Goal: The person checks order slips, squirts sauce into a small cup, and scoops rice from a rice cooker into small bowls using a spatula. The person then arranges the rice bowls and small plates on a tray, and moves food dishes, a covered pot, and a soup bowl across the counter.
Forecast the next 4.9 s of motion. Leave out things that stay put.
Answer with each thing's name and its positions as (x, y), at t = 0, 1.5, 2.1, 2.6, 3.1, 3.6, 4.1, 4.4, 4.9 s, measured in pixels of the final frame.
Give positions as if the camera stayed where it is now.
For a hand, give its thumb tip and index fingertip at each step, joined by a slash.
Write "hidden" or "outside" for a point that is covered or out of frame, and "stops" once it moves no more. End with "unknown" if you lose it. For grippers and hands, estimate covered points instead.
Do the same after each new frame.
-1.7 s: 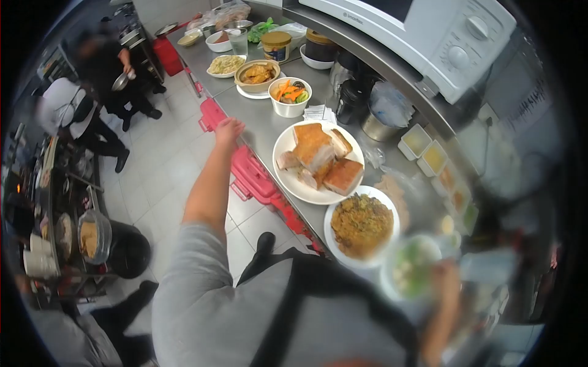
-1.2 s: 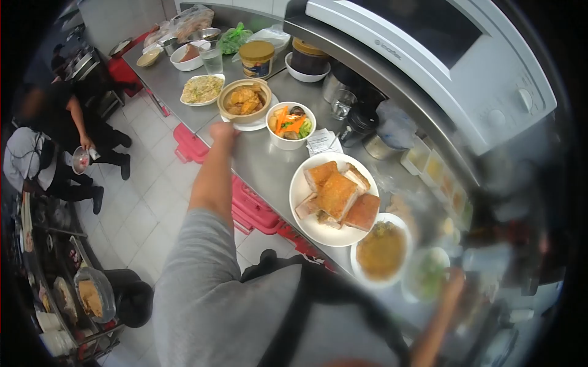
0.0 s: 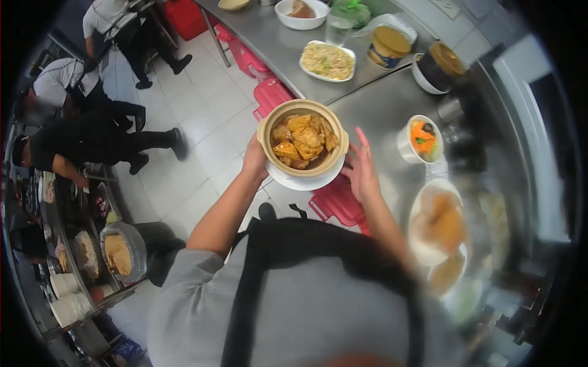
clay pot of braised food on a white underplate: (302, 140) (132, 54) (198, 99) (336, 298) outside outside outside outside (464, 355)
beige clay pot lid: (233, 4) (218, 66) (221, 206) outside outside outside outside outside (467, 351)
left hand: (268, 126)/(279, 122) (122, 67)/(128, 63) (185, 81)/(198, 80) (340, 256)/(350, 258) (429, 354)/(428, 355) outside outside (460, 364)/(461, 365) (472, 344)/(468, 343)
right hand: (363, 144)/(353, 134) (228, 57)/(232, 55) (259, 199)/(234, 177) outside outside outside outside outside (467, 357)/(466, 355)

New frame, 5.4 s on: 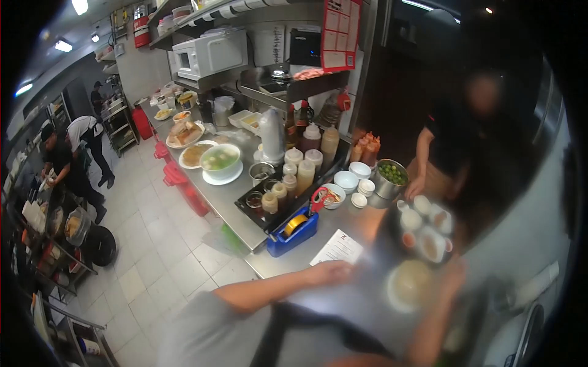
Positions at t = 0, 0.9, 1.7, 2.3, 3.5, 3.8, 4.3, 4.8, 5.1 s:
white plate of omelette: (196, 154) (196, 154) (196, 154) (197, 162) (356, 229) (379, 236) (384, 237) (396, 237) (396, 237)
white paper order slip: hidden hidden hidden (239, 149) (313, 268) (353, 268) (405, 297) (427, 265) (345, 200)
left hand: (343, 281)/(354, 268) (134, 251)/(134, 245) (166, 181)/(169, 181) (180, 169)/(182, 169) (324, 194)/(330, 189) (361, 214)/(362, 209) (368, 221)/(366, 220) (388, 214)/(387, 214) (333, 195)/(343, 178)
right hand: (455, 263)/(458, 262) (232, 38)/(229, 32) (198, 35)/(203, 27) (224, 164)/(241, 150) (312, 254)/(342, 246) (321, 283)/(346, 274) (411, 295)/(411, 294) (425, 268)/(436, 267) (342, 220)/(353, 203)

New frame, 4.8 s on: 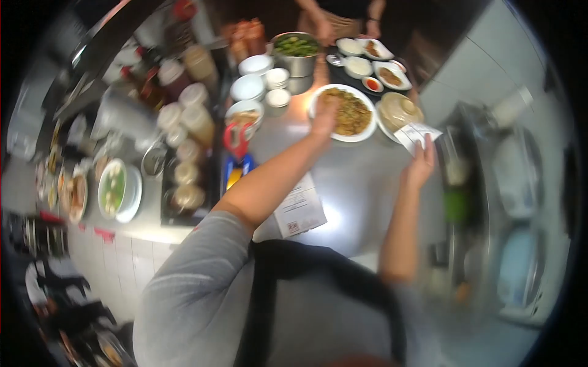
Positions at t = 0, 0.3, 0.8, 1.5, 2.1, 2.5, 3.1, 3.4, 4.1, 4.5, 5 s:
white paper order slip: (416, 137) (285, 133) (95, 235) (78, 265) (75, 256) (75, 241) (71, 222) (48, 205) (73, 173) stops
left hand: (333, 98)/(329, 97) (256, 141)/(251, 104) (95, 248)/(88, 229) (79, 274)/(75, 263) (80, 269)/(76, 258) (80, 251)/(76, 240) (73, 233)/(69, 220) (48, 206)/(47, 201) (72, 173)/(71, 170) (68, 177)/(69, 175) (70, 172)/(71, 169)
right hand: (417, 142)/(426, 134) (297, 166)/(296, 133) (106, 246)/(91, 234) (86, 272)/(74, 264) (82, 263)/(71, 255) (86, 246)/(75, 238) (90, 224)/(79, 211) (81, 208)/(74, 196) (66, 203)/(60, 192) (67, 202)/(63, 191) unknown

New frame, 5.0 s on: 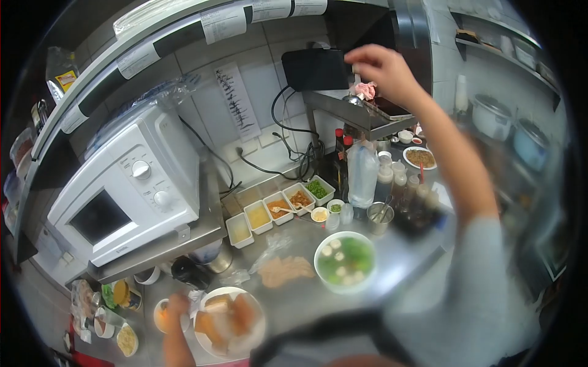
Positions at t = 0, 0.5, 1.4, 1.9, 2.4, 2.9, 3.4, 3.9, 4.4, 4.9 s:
white bowl of fishball soup on an underplate: (345, 261) (345, 261) (345, 261) (345, 261) (345, 261) (345, 261) (345, 262) (353, 261) (418, 259) (478, 224)
white plate of roast pork belly: (230, 322) (230, 322) (230, 322) (229, 322) (235, 323) (240, 303) stops
left hand: (187, 299)/(184, 296) (187, 344)/(177, 328) outside (230, 355)/(217, 351) (240, 352)/(229, 346) (283, 323)/(273, 317) (325, 276)/(320, 268) (335, 271)/(330, 268) (404, 263)/(391, 260) (473, 222)/(463, 220)
right hand: (358, 68)/(350, 57) (342, 10)/outside (346, 11)/outside (383, 221)/(372, 216) (376, 273)/(377, 276) (380, 248)/(377, 252) (364, 237)/(355, 241) (374, 235)/(365, 243) (442, 233)/(429, 240) (493, 204)/(485, 209)

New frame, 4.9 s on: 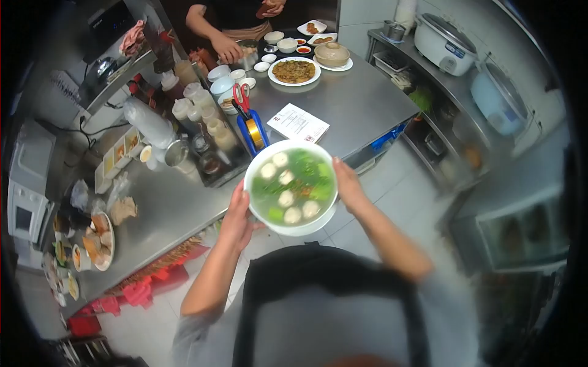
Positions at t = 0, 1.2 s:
white bowl of fishball soup on an underplate: (291, 186) (350, 91)
left hand: (246, 189)/(249, 179) (337, 89)/(321, 89)
right hand: (335, 159)/(327, 161) (368, 76)/(363, 75)

